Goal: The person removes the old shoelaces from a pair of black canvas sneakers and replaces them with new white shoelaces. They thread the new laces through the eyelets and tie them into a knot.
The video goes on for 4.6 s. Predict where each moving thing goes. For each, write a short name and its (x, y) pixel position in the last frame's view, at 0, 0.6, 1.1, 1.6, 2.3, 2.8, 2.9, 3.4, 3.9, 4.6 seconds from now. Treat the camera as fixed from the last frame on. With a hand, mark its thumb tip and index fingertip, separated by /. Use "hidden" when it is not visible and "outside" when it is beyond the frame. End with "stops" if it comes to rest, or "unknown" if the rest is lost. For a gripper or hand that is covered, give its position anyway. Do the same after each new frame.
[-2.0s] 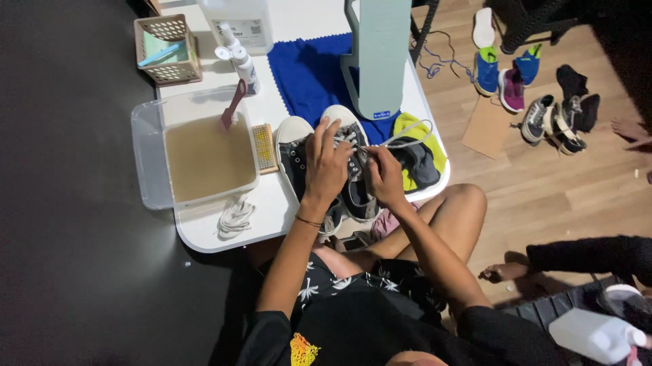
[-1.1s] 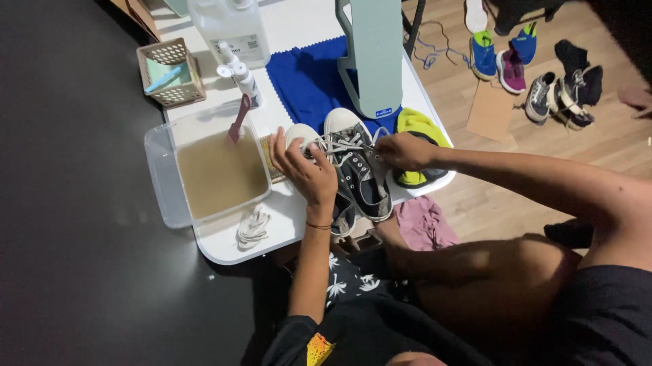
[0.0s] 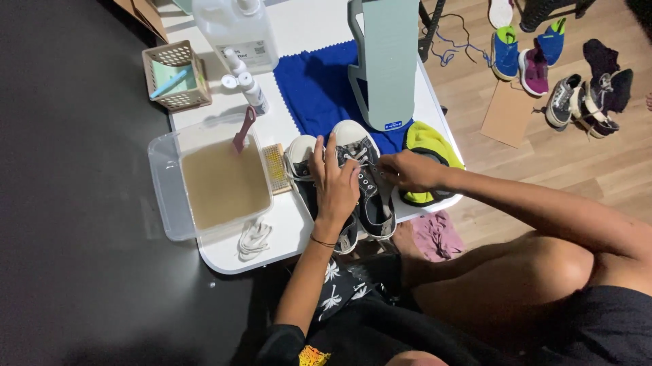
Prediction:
off-white shoelace: (354, 158) (341, 168) (340, 168) (340, 164) (350, 160) (366, 157) (372, 154) (356, 157) (357, 158) (371, 148)
left hand: (358, 169)/(355, 166) (316, 184)/(328, 160) (404, 202)/(380, 180) (357, 185)/(370, 185) (354, 176)/(356, 164) stops
right hand: (386, 176)/(385, 173) (386, 179)/(385, 168) (382, 180)/(365, 155) (374, 165)/(370, 155) (368, 171)/(367, 171) (378, 144)/(374, 149) (387, 138)/(383, 146) (366, 163)/(369, 162) (368, 174)/(365, 166) (385, 155)/(373, 133)

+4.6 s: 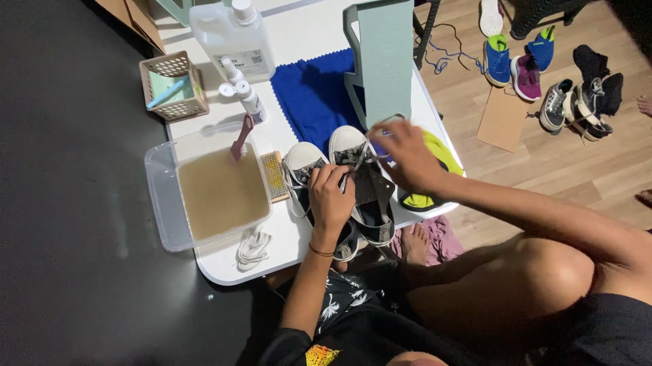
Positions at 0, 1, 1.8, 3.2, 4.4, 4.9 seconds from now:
left hand: (349, 174)/(351, 171) (347, 175)/(358, 158) (355, 174)/(358, 161) (355, 166)/(352, 169) (349, 155)/(348, 156) (350, 159)/(346, 158)
right hand: (379, 157)/(366, 135) (374, 176)/(377, 168) (373, 170)/(373, 163) (379, 170)/(381, 166) stops

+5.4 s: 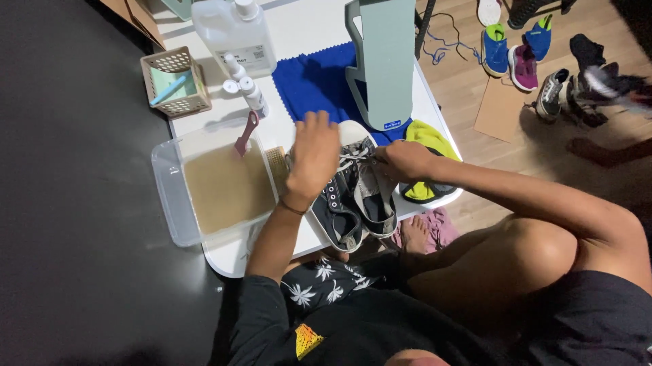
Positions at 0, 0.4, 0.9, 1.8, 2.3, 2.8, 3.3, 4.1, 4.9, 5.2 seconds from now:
off-white shoelace: (349, 157) (331, 151) (332, 160) (324, 161) (313, 153) (315, 151) (360, 149) (372, 136) stops
left hand: (331, 146)/(330, 134) (352, 155)/(351, 156) (299, 136)/(299, 127) (295, 139)/(296, 128) (371, 169)/(363, 169) (354, 172)/(346, 171) (344, 173)/(342, 169) (346, 172)/(340, 168) stops
right hand: (380, 168)/(383, 164) (382, 171)/(381, 165) (381, 169)/(382, 163) (382, 168)/(381, 163) (373, 164)/(365, 150) (370, 155)/(370, 146) (374, 152)/(372, 145) (396, 115)/(394, 114) (404, 111)/(401, 107) (358, 167)/(359, 155)

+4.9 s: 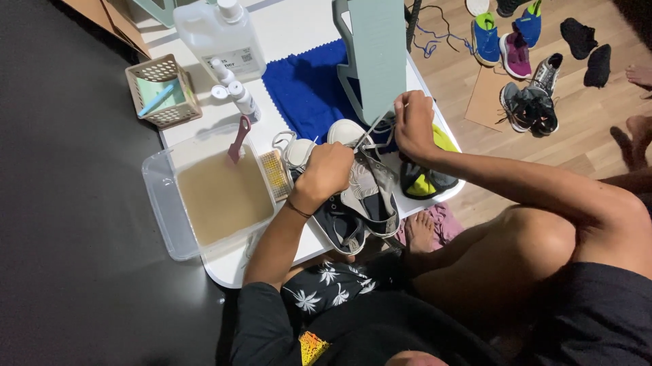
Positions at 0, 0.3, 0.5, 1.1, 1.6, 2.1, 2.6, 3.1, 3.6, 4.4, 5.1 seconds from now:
off-white shoelace: (371, 130) (368, 133) (359, 142) (373, 137) (368, 132) (361, 130) (350, 140) (328, 145) (319, 173) (335, 180) (354, 136)
left hand: (343, 172)/(337, 168) (345, 173)/(337, 168) (344, 172)/(336, 168) (352, 158)/(347, 153) (352, 163)/(350, 157) (350, 152)/(348, 145) (343, 123)/(340, 127) (320, 128)/(320, 127) (291, 183)/(285, 172) (311, 189)/(307, 178) (346, 136)/(333, 118)
right hand: (396, 107)/(392, 103) (353, 167)/(353, 154) (358, 150)/(359, 146) (380, 122)/(378, 112) (368, 160)/(369, 148) (371, 156)/(373, 148) (372, 157)/(377, 151) (372, 157)/(378, 152) (371, 157)/(374, 148) (363, 176)/(351, 170) (357, 120)/(359, 133)

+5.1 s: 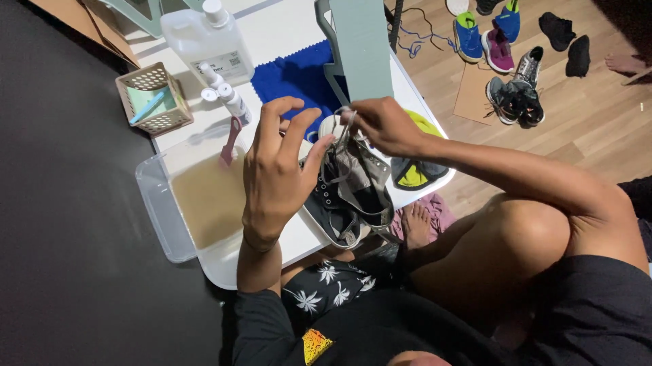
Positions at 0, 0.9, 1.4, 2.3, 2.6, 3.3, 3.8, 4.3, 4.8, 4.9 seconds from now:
off-white shoelace: (343, 132) (346, 128) (355, 126) (376, 148) (354, 168) (380, 116) (393, 102) (395, 98) (400, 98) (402, 101)
left hand: (331, 129)/(316, 111) (327, 137)/(333, 134) (330, 143)/(335, 144) (333, 139)/(336, 143) (337, 143)/(337, 143) (330, 143)/(333, 142) (333, 139)/(332, 142) (334, 141)/(330, 149) (334, 138)/(332, 137) (341, 132)/(337, 125)
right hand: (345, 116)/(348, 129) (346, 118)/(345, 123) (354, 113)/(347, 121) (369, 134)/(359, 142) (350, 146)/(347, 153) (381, 97)/(365, 107) (398, 87)/(386, 85) (402, 81)/(388, 75) (408, 81)/(394, 78) (409, 84)/(394, 83)

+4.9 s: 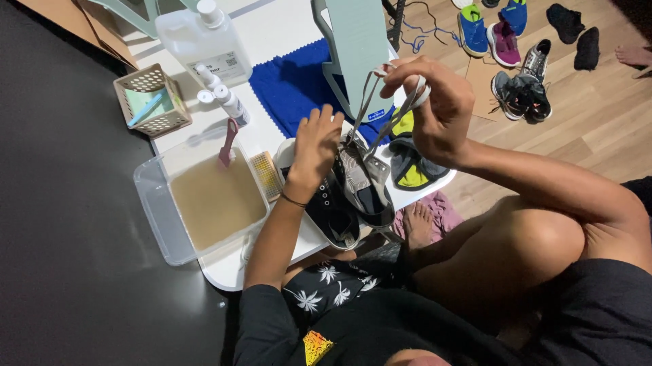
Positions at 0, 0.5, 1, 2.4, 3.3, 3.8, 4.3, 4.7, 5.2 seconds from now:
off-white shoelace: (395, 102) (389, 113) (388, 111) (331, 129) (348, 122) (358, 137) (340, 126) (302, 154) (385, 258)
left hand: (339, 132)/(335, 125) (356, 145)/(351, 136) (349, 156)/(354, 140) (357, 139)/(346, 139) (372, 159)/(321, 69) (381, 149)/(379, 106) (356, 129)/(368, 111) (318, 141)/(325, 182) (410, 252)/(405, 245)
right hand: (402, 85)/(387, 83) (390, 97)/(375, 99) (385, 94)/(368, 103) (359, 148)/(335, 78) (355, 125)/(349, 122) (354, 132)/(349, 110) (353, 150)/(335, 88) (354, 137)/(348, 76) (345, 150)/(332, 105)

